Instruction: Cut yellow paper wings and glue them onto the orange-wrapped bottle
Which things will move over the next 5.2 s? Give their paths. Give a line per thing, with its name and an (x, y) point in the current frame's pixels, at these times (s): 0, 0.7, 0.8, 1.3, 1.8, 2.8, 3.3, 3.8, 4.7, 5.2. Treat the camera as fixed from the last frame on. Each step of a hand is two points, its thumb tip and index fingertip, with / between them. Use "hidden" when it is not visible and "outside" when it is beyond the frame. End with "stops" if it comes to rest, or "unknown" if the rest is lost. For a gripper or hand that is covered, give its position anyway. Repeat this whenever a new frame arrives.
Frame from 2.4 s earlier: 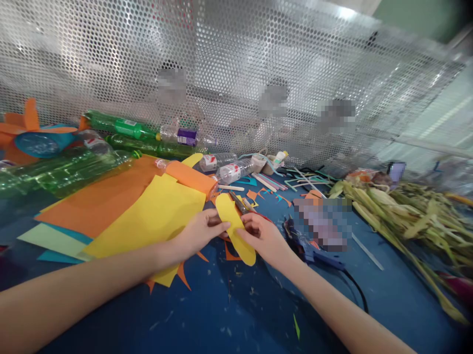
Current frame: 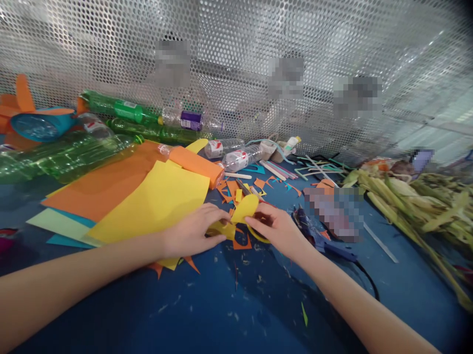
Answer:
small rounded yellow paper cutout: (238, 216) (239, 240) (238, 239) (237, 234) (237, 222) (243, 210) (258, 184) (255, 183) (252, 186) (252, 186)
yellow paper sheet: (157, 206) (157, 206) (157, 206) (157, 206) (157, 206) (157, 206) (166, 245) (173, 252) (176, 222) (176, 228)
left hand: (224, 237)/(231, 226) (212, 240)/(234, 225) (212, 239)/(234, 225) (214, 238)/(235, 224) (224, 228)/(228, 231) (217, 206)/(221, 207) (224, 221)/(219, 222) (223, 230)/(222, 219) (190, 260)/(195, 250) (146, 258)/(160, 257)
right hand: (245, 221)/(241, 219) (245, 242)/(234, 240) (245, 242)/(235, 237) (248, 233)/(236, 231) (243, 225)/(237, 223) (252, 213)/(254, 203) (266, 188)/(261, 177) (266, 184)/(262, 176) (224, 243)/(221, 236) (215, 256)/(215, 254)

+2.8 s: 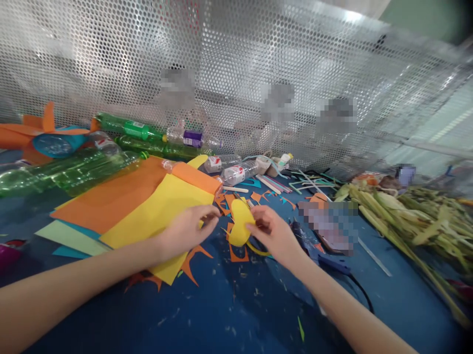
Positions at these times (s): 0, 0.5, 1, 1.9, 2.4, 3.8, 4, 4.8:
small rounded yellow paper cutout: (240, 222) (254, 198) (251, 197) stops
yellow paper sheet: (163, 218) (172, 252) (177, 259) (182, 231) (182, 236) (175, 254) (180, 256) (185, 247)
left hand: (216, 218)/(219, 220) (223, 232)/(218, 234) (221, 241)/(220, 231) (190, 270)/(195, 261) (150, 268)/(162, 268) (131, 233)/(151, 230) (137, 245)/(153, 228) (152, 290)/(172, 285)
right hand: (248, 225)/(250, 216) (261, 201)/(257, 191) (262, 198)/(258, 190) (222, 254)/(219, 248) (213, 267)/(214, 265) (217, 272)/(203, 271) (206, 292)/(198, 290) (224, 267)/(224, 269)

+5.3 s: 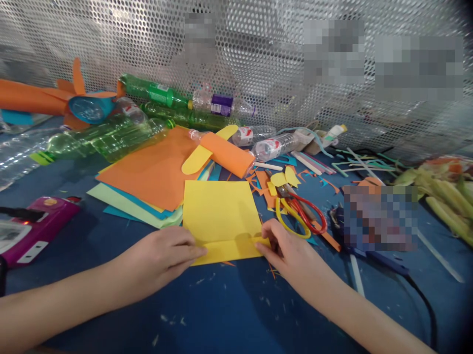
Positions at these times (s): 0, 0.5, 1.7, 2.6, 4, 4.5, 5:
left hand: (192, 255)/(211, 255) (192, 256)/(211, 257) (194, 260)/(212, 260) (190, 266)/(221, 265) (198, 281)/(210, 274) unknown
right hand: (263, 242)/(267, 243) (262, 243)/(268, 246) (264, 247)/(271, 251) (264, 248)/(270, 252) (264, 265)/(264, 271) (277, 258)/(280, 271) (274, 257)/(275, 270)

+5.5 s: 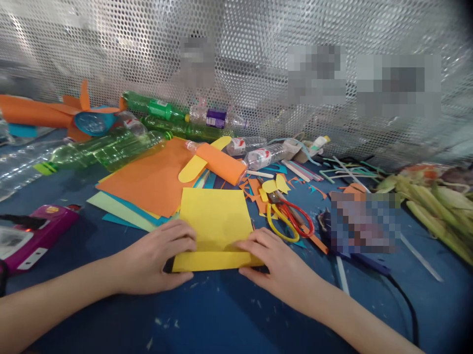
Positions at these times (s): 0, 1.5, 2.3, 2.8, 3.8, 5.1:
yellow paper sheet: (217, 227) (301, 222) (249, 184) (267, 173) (255, 204) (254, 166)
left hand: (189, 268)/(197, 256) (321, 184)/(315, 190) (248, 125)/(240, 129) (254, 119)/(251, 128) (248, 156)/(251, 142) (273, 196)/(270, 177)
right hand: (244, 266)/(235, 250) (324, 200)/(312, 202) (323, 174)/(324, 178) (340, 170)/(344, 179) (309, 179)/(302, 175) (307, 169)/(295, 170)

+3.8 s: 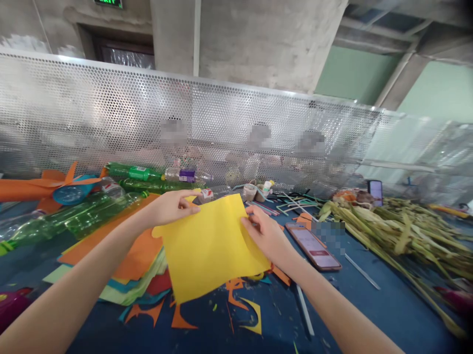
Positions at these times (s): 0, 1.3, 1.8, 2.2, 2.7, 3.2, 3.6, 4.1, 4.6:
yellow paper sheet: (211, 246) (212, 215) (205, 212) (194, 213) (187, 210) (175, 203) (181, 207) stops
red and yellow scissors: (251, 256) (251, 256) (251, 256) (246, 252) (247, 237) (226, 253) (226, 256) (226, 260) (227, 260)
left hand: (201, 210)/(205, 198) (226, 237)/(226, 222) (217, 235)/(219, 226) (208, 227)/(207, 219) (205, 220)/(203, 210) (199, 211)/(199, 207) (203, 214)/(204, 218) stops
right hand: (244, 220)/(241, 218) (247, 212)/(242, 213) (243, 221)/(242, 231) (245, 262)/(254, 259) (241, 234)/(235, 254) (224, 232)/(219, 258) (220, 239)/(215, 261) (222, 243)/(214, 262) (222, 247)/(214, 265)

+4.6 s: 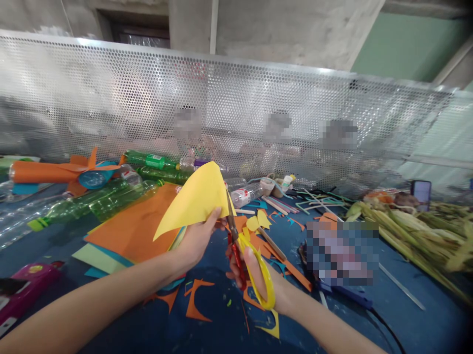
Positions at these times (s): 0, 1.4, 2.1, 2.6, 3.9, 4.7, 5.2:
yellow paper sheet: (197, 199) hidden (188, 195) (190, 195) (199, 201) (207, 204) (203, 202)
right hand: (241, 246)/(230, 262) (241, 251)/(232, 268) (236, 248)/(232, 265) (242, 244)/(236, 261) (239, 243)/(234, 259) (242, 245)/(236, 261) (244, 241)/(232, 249)

